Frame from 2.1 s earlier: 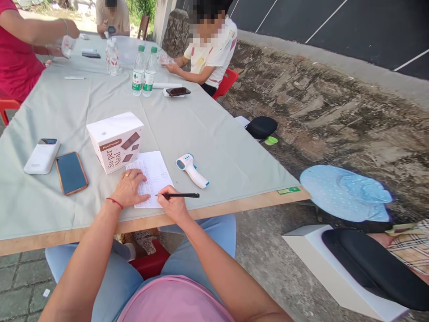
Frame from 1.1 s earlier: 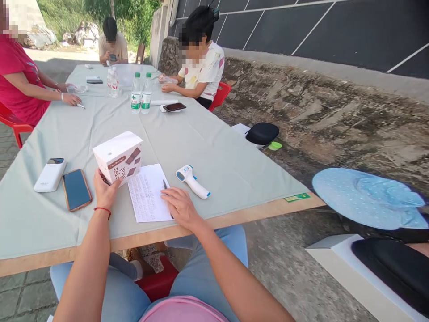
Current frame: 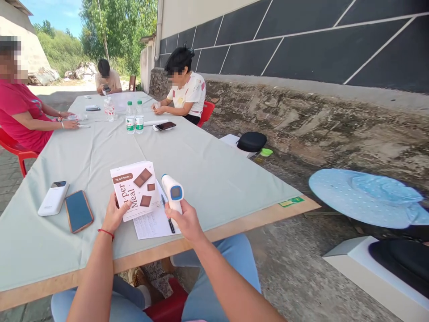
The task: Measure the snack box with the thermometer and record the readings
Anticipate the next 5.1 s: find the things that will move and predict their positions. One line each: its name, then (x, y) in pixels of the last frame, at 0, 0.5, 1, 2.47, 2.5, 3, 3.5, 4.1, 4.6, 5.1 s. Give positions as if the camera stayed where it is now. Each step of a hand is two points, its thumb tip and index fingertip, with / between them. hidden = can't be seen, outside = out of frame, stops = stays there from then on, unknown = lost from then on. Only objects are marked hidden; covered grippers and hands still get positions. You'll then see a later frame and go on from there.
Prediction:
white and brown Super Meal snack box: (135, 190) (134, 190) (134, 190) (135, 191) (135, 191) (130, 185) (122, 181) (112, 176) stops
white and blue infrared thermometer: (174, 194) (153, 195) (154, 195) (199, 197) (198, 198) (185, 196) (190, 201) stops
black pen: (168, 215) (168, 215) (168, 215) (168, 215) (168, 215) (168, 215) (173, 211) (179, 226) stops
right hand: (167, 208)/(168, 207) (147, 203)/(149, 209) (147, 204)/(150, 209) (190, 204)/(187, 208) (188, 204)/(186, 205) (182, 205)/(182, 198) (174, 209)/(167, 202) (169, 219)/(166, 215) (164, 226)/(166, 229) (163, 227)/(165, 230)

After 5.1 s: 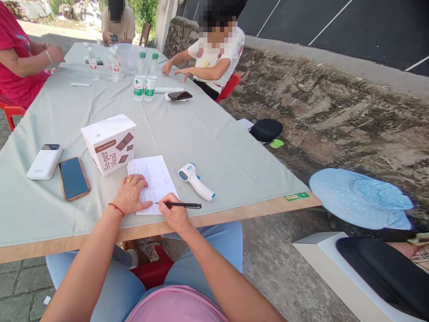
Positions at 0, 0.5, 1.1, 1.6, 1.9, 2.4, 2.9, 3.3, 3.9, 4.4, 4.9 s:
white and brown Super Meal snack box: (109, 144) (109, 144) (109, 144) (109, 144) (109, 144) (109, 144) (109, 144) (108, 144) (93, 143) (137, 159) (133, 160)
black pen: (180, 205) (179, 205) (181, 204) (181, 204) (182, 204) (181, 204) (182, 204) (187, 205) (175, 210) (168, 186) (168, 186)
left hand: (149, 204)/(147, 189) (150, 204)/(147, 189) (149, 204)/(146, 189) (149, 203)/(146, 189) (149, 204)/(146, 189) (149, 203)/(146, 189) (149, 204)/(146, 189) (127, 175)/(117, 166) (107, 163)/(90, 154) (133, 177)/(124, 161) (130, 172)/(123, 160)
right hand: (161, 203)/(162, 206) (162, 203)/(163, 206) (162, 202)/(163, 206) (163, 202)/(164, 205) (164, 202)/(164, 205) (164, 202)/(165, 206) (164, 202)/(165, 205) (166, 196)/(165, 196) (161, 196)/(155, 191) (172, 178)/(160, 170) (187, 182)/(190, 179)

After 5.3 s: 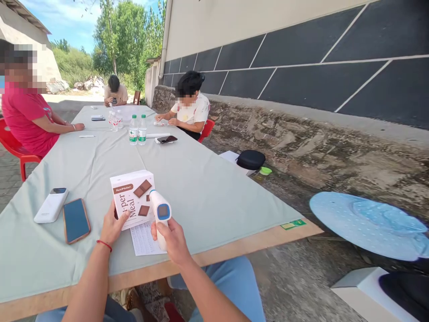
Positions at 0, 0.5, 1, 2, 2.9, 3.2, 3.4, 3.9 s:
white and brown Super Meal snack box: (133, 199) (133, 199) (133, 199) (132, 199) (132, 198) (131, 198) (121, 191) (104, 186)
white and blue infrared thermometer: (161, 213) (150, 205) (151, 205) (161, 207) (208, 213) (201, 212) (179, 206) (183, 209)
left hand: (129, 210)/(124, 199) (128, 211)/(124, 200) (129, 210)/(125, 200) (130, 212)/(122, 201) (129, 210)/(121, 203) (129, 210)/(120, 203) (124, 207)/(109, 200) (109, 207)/(94, 200)
right hand: (156, 223)/(155, 230) (145, 209)/(145, 219) (145, 210)/(147, 218) (156, 213)/(157, 220) (197, 220)/(196, 223) (190, 220)/(189, 213) (180, 218)/(180, 206) (170, 217)/(172, 211)

